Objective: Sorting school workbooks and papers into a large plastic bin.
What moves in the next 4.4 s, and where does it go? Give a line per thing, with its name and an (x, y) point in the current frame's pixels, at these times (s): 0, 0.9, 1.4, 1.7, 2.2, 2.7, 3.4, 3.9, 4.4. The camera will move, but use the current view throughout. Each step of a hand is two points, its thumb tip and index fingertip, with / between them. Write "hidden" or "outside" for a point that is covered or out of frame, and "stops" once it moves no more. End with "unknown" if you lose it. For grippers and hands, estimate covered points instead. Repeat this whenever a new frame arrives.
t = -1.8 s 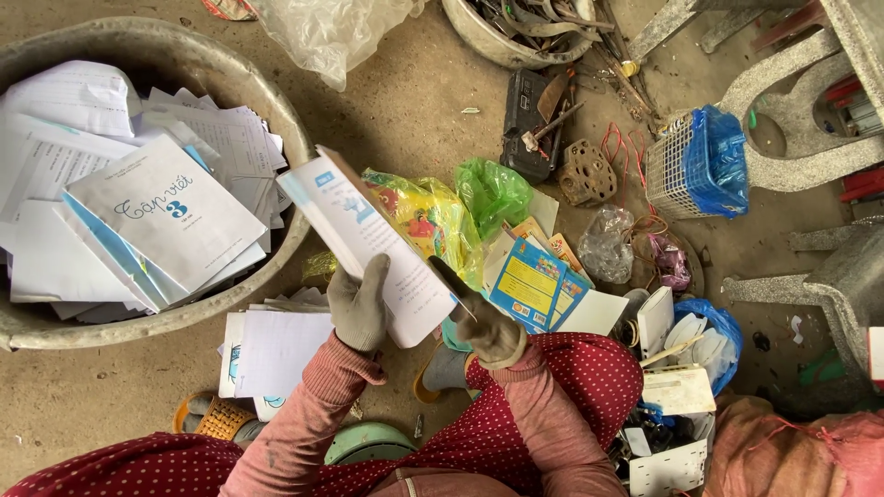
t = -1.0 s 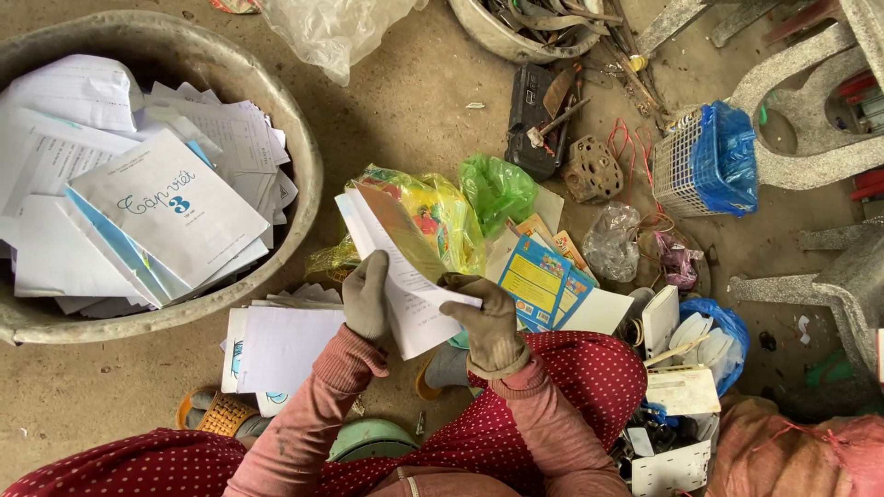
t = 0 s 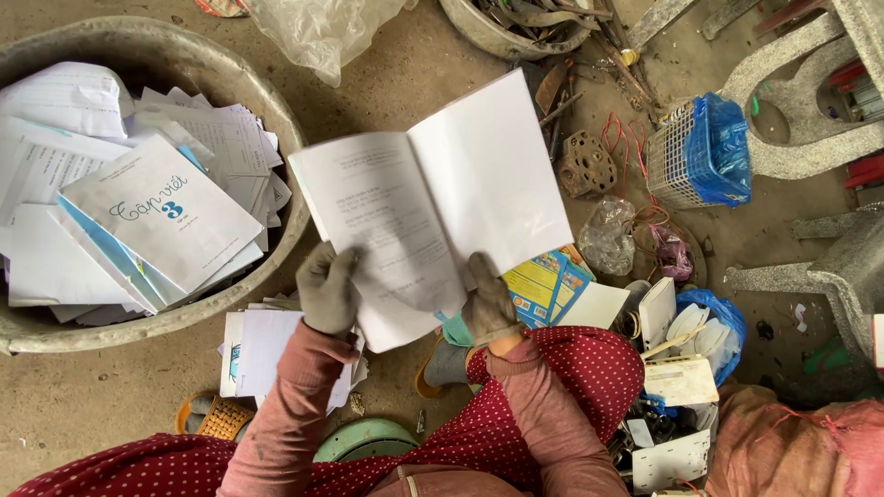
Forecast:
Toán 3 workbook with blue title page: (407, 228) (359, 283) (341, 253) (378, 245) (381, 268) (387, 276) (392, 286) (160, 219) (128, 232)
orange back cover: (490, 173) (485, 183) (619, 175) (535, 305) (519, 279) (519, 279) (519, 279) (519, 279) hidden
orange Toán 3 front cover: hidden hidden (342, 251) (378, 243) (378, 265) (388, 261) (491, 229) (581, 273) (534, 284)
left hand: (353, 257)/(348, 243) (324, 257)/(328, 254) (271, 242)/(283, 238) (302, 236)/(315, 235) (324, 247)/(331, 246) (348, 251)/(359, 258) (372, 274)/(375, 273) (166, 260)/(172, 268) (210, 255)/(143, 277)
right hand: (468, 279)/(453, 283) (493, 243)/(492, 241) (573, 218)/(586, 198) (528, 251)/(553, 226) (382, 361)/(370, 308) (393, 332)/(386, 303) (540, 229)/(557, 204) (555, 277)/(565, 270) (421, 252)/(420, 244)

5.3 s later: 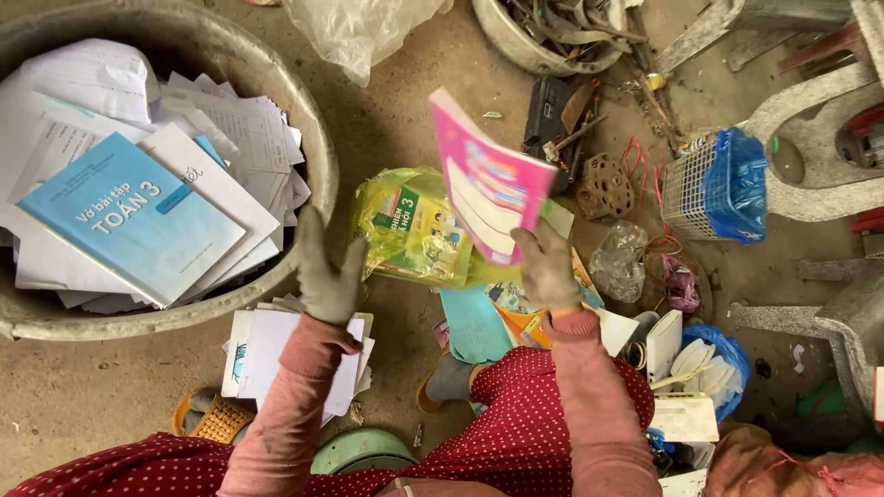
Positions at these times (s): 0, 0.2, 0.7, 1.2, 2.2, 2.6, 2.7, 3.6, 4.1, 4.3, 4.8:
Mĩ Thuật workbook: (490, 177) (522, 253) (463, 319) (466, 328) (416, 264) (487, 272) (491, 258) (154, 178) (133, 189) stops
pink workbook cover: (490, 177) (509, 234) (453, 302) (458, 312) (469, 204) (517, 235) (513, 216) (593, 240) (567, 296) stops
green Tự Nhiên và Xã Hội workbook: (421, 235) (421, 235) (421, 235) (421, 235) (421, 235) (421, 235) (421, 235) (421, 235) (421, 235) (421, 235) (409, 173)
left hand: (357, 240)/(305, 208) (422, 286)/(390, 238) (416, 293)/(448, 287) (425, 308)/(453, 291) (378, 282)/(386, 265) (465, 341)/(444, 272) (460, 326)/(449, 283) (170, 252)/(142, 253) (263, 247)/(192, 245) (298, 261)/(251, 243) (370, 269)/(346, 242)
right hand: (516, 234)/(513, 224) (553, 274)/(550, 248) (484, 297)/(469, 276) (474, 316)/(453, 296) (499, 293)/(455, 279) (494, 288)/(470, 285) (482, 295)/(460, 285) (594, 288)/(608, 273) (429, 251)/(423, 240) (430, 263)/(430, 247) (413, 277)/(416, 248)

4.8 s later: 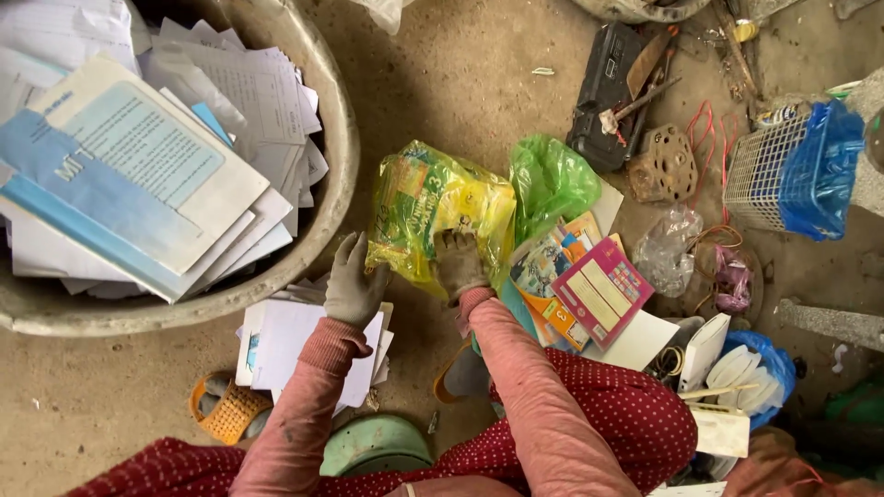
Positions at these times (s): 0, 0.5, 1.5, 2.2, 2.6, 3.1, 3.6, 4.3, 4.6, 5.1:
green Tự Nhiên và Xã Hội workbook: (445, 214) (435, 213) (403, 265) hidden outside outside outside outside outside (637, 496)
dark green workbook cover: hidden hidden hidden (517, 415) (502, 377) (490, 356) (540, 352) (570, 282) (650, 320) (608, 331)
yellow plastic bag: (439, 221) (439, 216) (418, 216) (471, 336) stops
left hand: (385, 267)/(360, 232) (426, 302)/(439, 275) (400, 259)/(377, 241) (449, 377)/(477, 347) (450, 356)/(477, 333) (443, 337)/(480, 327) (450, 335)/(483, 329) (389, 322)/(398, 298) (390, 314)/(374, 252) (492, 408)/(488, 333)
right hand: (433, 263)/(438, 231) (439, 248)/(442, 227) (471, 258)/(464, 242) (544, 412)/(529, 340) (524, 339)/(484, 318) (534, 340)/(491, 316) (543, 348)/(487, 315) (562, 397)/(498, 325) (592, 364)/(550, 305) (546, 375)/(525, 315)

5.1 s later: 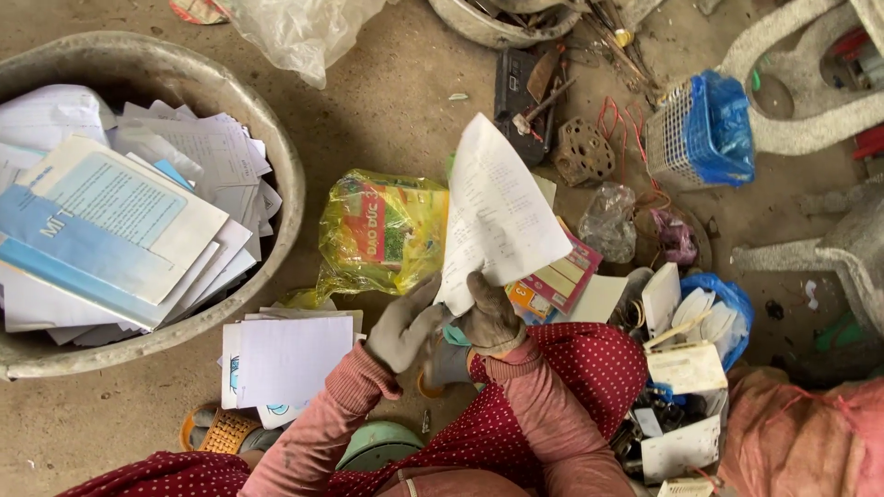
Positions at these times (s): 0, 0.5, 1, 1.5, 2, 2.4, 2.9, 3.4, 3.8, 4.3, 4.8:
green Tự Nhiên và Xã Hội workbook: (477, 242) (450, 293) (420, 291) (399, 262) (399, 265) (431, 257) (404, 286) (141, 206) (145, 218) stops
dark green workbook cover: (497, 214) (498, 230) (482, 229) (406, 245) (432, 247) (429, 233) (524, 231) (604, 227) (543, 277) stops
yellow plastic bag: (383, 235) (383, 235) (383, 235) (383, 235) (383, 235) (383, 235) (383, 235) (383, 235) (383, 235) (356, 207) (350, 210)
left hand: (443, 315)/(437, 272) (418, 348)/(437, 296) (424, 311)/(426, 293) (410, 304)/(406, 286) (403, 291)/(410, 271) (432, 313)/(430, 295) (355, 276)/(358, 255) (139, 283)/(142, 285) (300, 256)/(272, 239) (392, 309)/(418, 284) (340, 311)/(335, 304)
right hand: (479, 279)/(460, 247) (466, 295)/(463, 281) (442, 310)/(443, 292) (445, 309)/(436, 266) (479, 290)/(469, 259) (426, 301)/(435, 271) (589, 242)/(600, 220) (607, 246)/(619, 245) (405, 273)/(403, 252) (431, 282)/(439, 266) (393, 291)/(395, 260)

